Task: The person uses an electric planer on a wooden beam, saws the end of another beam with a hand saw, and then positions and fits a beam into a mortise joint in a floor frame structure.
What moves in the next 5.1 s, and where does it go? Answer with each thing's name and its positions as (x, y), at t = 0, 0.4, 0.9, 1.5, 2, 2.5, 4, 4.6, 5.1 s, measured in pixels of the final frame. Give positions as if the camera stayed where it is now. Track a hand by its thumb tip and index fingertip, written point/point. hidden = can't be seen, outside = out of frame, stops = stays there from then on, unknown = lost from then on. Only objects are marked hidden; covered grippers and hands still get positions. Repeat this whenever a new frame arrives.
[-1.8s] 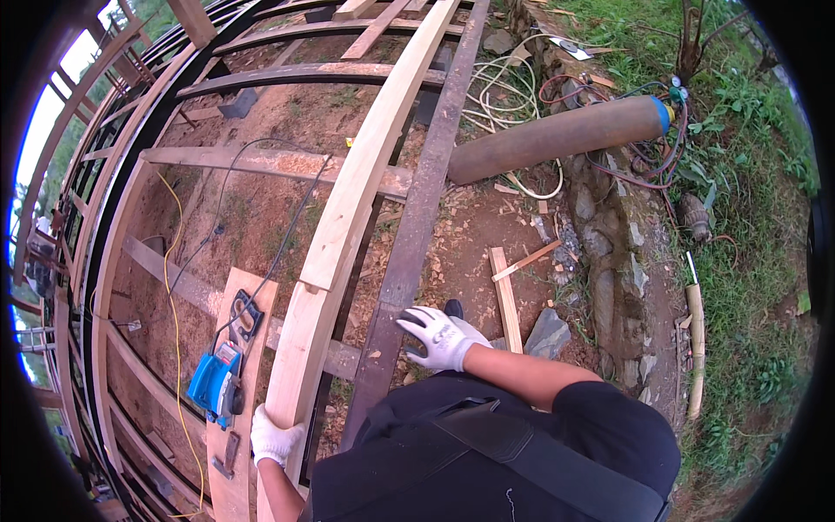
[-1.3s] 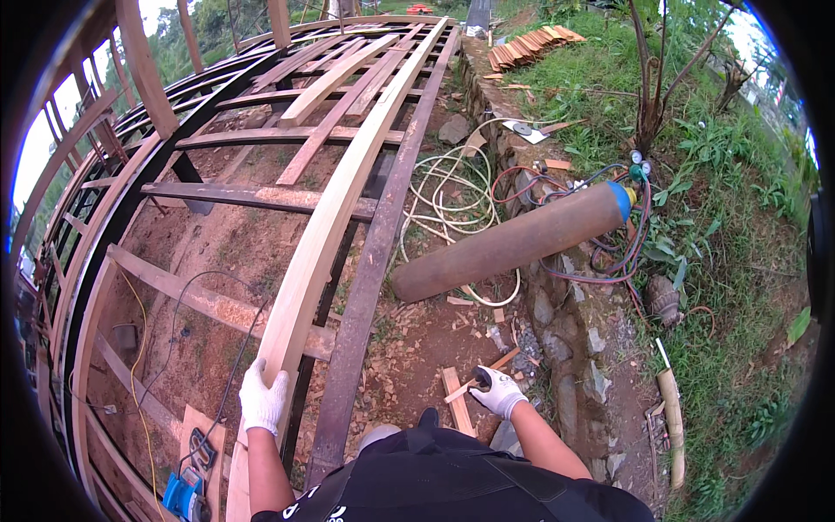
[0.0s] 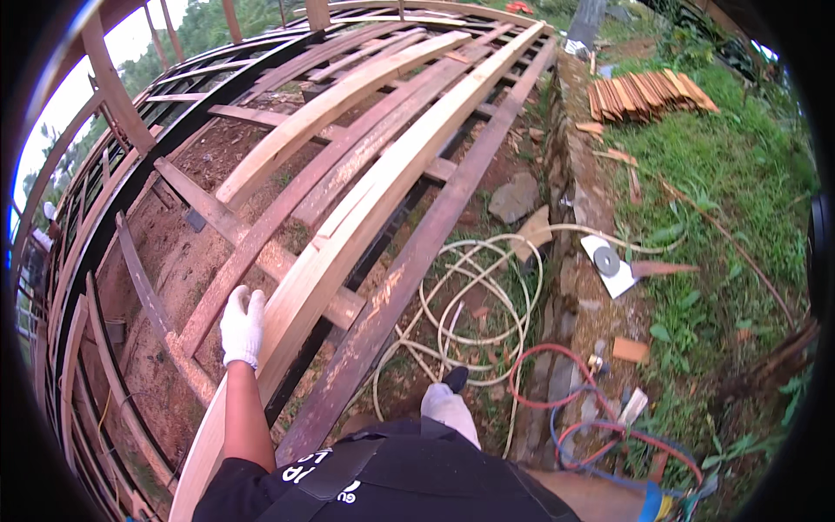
left hand: (261, 297)/(247, 292) (355, 188)/(337, 190) (444, 102)/(428, 101) (454, 90)/(441, 96) (481, 86)/(461, 81) (486, 79)/(466, 79) (576, 17)/(570, 21) (555, 28)/(553, 34) (546, 23)/(547, 27)
right hand: (480, 469)/(489, 467) (561, 358)/(564, 357) (585, 206)/(588, 202) (555, 135)/(555, 132) (603, 128)/(608, 132) (599, 162)/(602, 169) (620, 77)/(621, 78) (604, 67)/(605, 70) (589, 50)/(590, 51)

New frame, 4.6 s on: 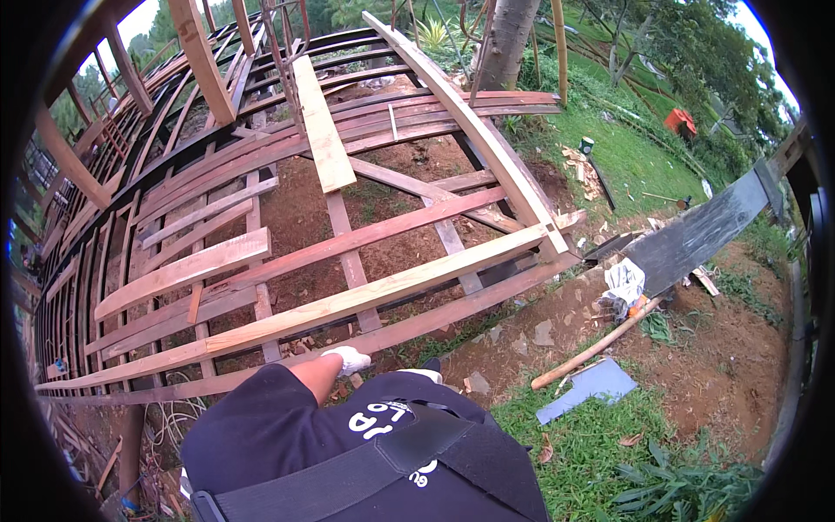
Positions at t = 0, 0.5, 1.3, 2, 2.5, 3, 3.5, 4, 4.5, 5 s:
left hand: (376, 362)/(365, 366) (415, 318)/(413, 327) (459, 293)/(450, 301) (559, 271)/(548, 277) (557, 315)/(555, 324) (567, 315)/(567, 321) (558, 319)/(555, 324) (573, 302)/(571, 309) (573, 296)/(566, 305) (575, 302)/(569, 312)
right hand: (497, 449)/(497, 452) (556, 383)/(556, 385) (594, 317)/(594, 317) (615, 280)/(615, 284) (601, 269)/(603, 272) (591, 254)/(592, 256) (607, 277)/(610, 279) (599, 264)/(599, 266) (613, 271)/(614, 274) (606, 248)/(606, 252)

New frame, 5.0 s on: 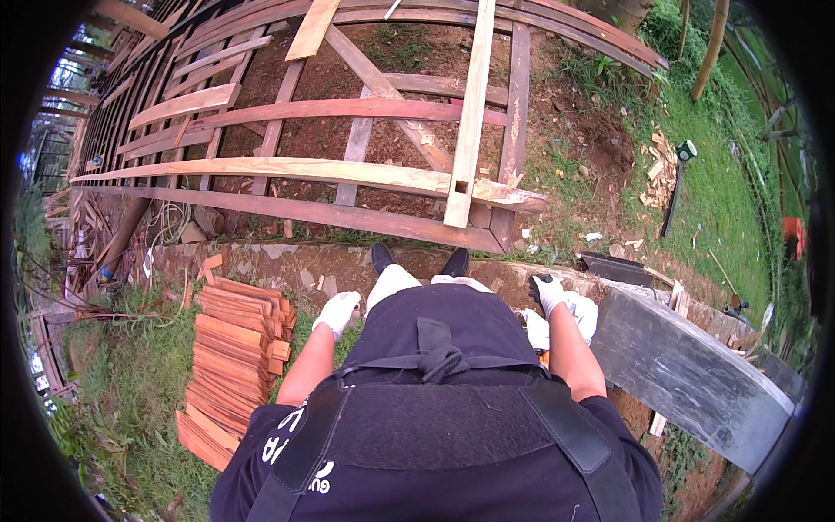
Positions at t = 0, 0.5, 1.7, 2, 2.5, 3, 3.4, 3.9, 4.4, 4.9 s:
pale wooden beam with a square mortise and lap notch: (478, 76) (478, 76) (478, 76) (478, 76) (478, 76) (478, 76) (478, 76) (468, 106) (459, 102) (460, 98)
left hand: (360, 296)/(360, 298) (361, 298)/(360, 301) (365, 294)/(363, 295) (364, 298)/(365, 305) (359, 281)/(364, 289) (332, 267)/(331, 263) (406, 204)/(401, 193) (475, 212)/(472, 212) (472, 201)/(467, 200) (471, 197)/(467, 195)
right hand: (530, 276)/(529, 281) (530, 290)/(530, 297) (529, 290)/(528, 297) (528, 288)/(527, 294) (520, 275)/(522, 278) (502, 274)/(530, 268) (467, 262)/(500, 249) (448, 225)/(486, 225) stops

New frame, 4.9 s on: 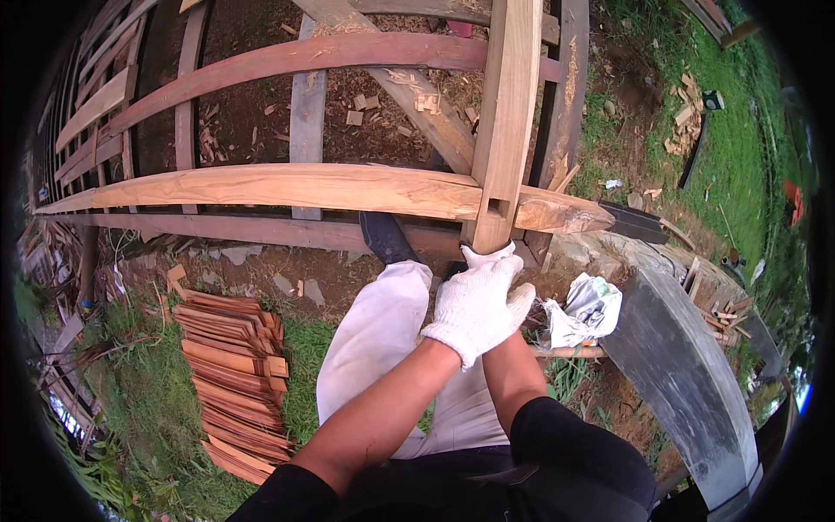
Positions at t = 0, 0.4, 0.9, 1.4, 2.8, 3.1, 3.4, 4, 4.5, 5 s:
pale wooden beam with a square mortise and lap notch: (514, 72) outside outside outside outside outside outside outside outside outside
left hand: (526, 291)/(513, 266) (546, 301)/(535, 277) (535, 279)/(521, 250) (466, 243)/(465, 259) (487, 235)/(492, 250) (486, 238)/(491, 254) (483, 241)/(489, 256) (485, 236)/(480, 250) stops
right hand: (466, 248)/(509, 241) (468, 250)/(508, 243) (483, 248)/(524, 243) (483, 286)/(544, 271) (543, 246)/(519, 238) (539, 243)/(516, 236) (536, 244)/(512, 236) (527, 241)/(504, 232) (522, 237)/(499, 229) (518, 240)/(495, 232)

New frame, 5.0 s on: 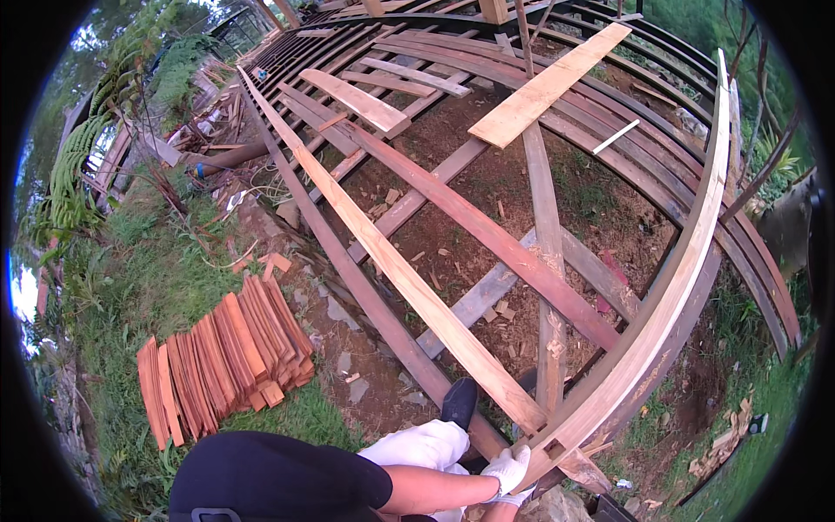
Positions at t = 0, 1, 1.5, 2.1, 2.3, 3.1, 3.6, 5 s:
pale wooden beam with a square mortise and lap notch: (685, 261) (683, 265) (675, 281) (648, 269) (642, 291) (662, 220) (652, 227) (667, 224)
left hand: (524, 445)/(509, 455) (537, 468)/(505, 458) (538, 467)/(518, 450) (584, 373)/(573, 346) (573, 370)/(571, 352) (552, 355)/(542, 361) (557, 349)/(546, 354) (494, 395)/(511, 382)
right hand: (542, 465)/(530, 453) (539, 466)/(528, 453) (532, 465)/(530, 449) (581, 376)/(572, 364) (588, 381)/(578, 370) (565, 371)/(550, 366) (572, 357)/(559, 360) (566, 470)/(586, 454)

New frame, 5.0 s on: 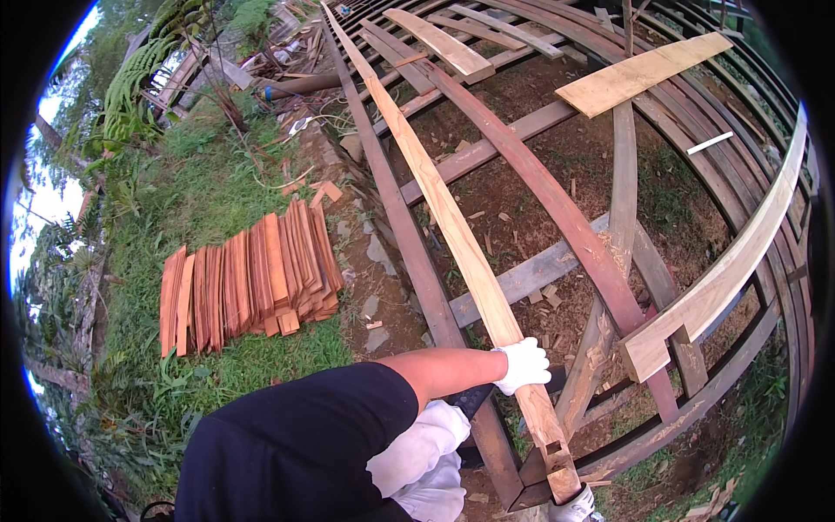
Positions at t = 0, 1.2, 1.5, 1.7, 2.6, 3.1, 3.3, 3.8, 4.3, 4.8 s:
long pale wooden beam with a rough notched end: (428, 180) (428, 180) (428, 180) (428, 180) (470, 250) (417, 228) (420, 225) (431, 223) (438, 221) (444, 230)
left hand: (514, 389)/(537, 380) (515, 381)/(541, 373) (523, 381)/(548, 372) (523, 381)/(547, 372) (519, 385)/(538, 375) (484, 395)/(503, 390) (487, 395)/(509, 389) (491, 392)/(516, 385) (501, 394)/(529, 379) (504, 394)/(530, 377)
right hand: (556, 495)/(582, 484) (557, 501)/(591, 477) (564, 500)/(596, 477) (566, 501)/(597, 477) (554, 500)/(591, 482) (519, 506)/(554, 494) (523, 507)/(557, 491) (527, 509)/(563, 488) (541, 507)/(573, 485) (545, 506)/(574, 480)

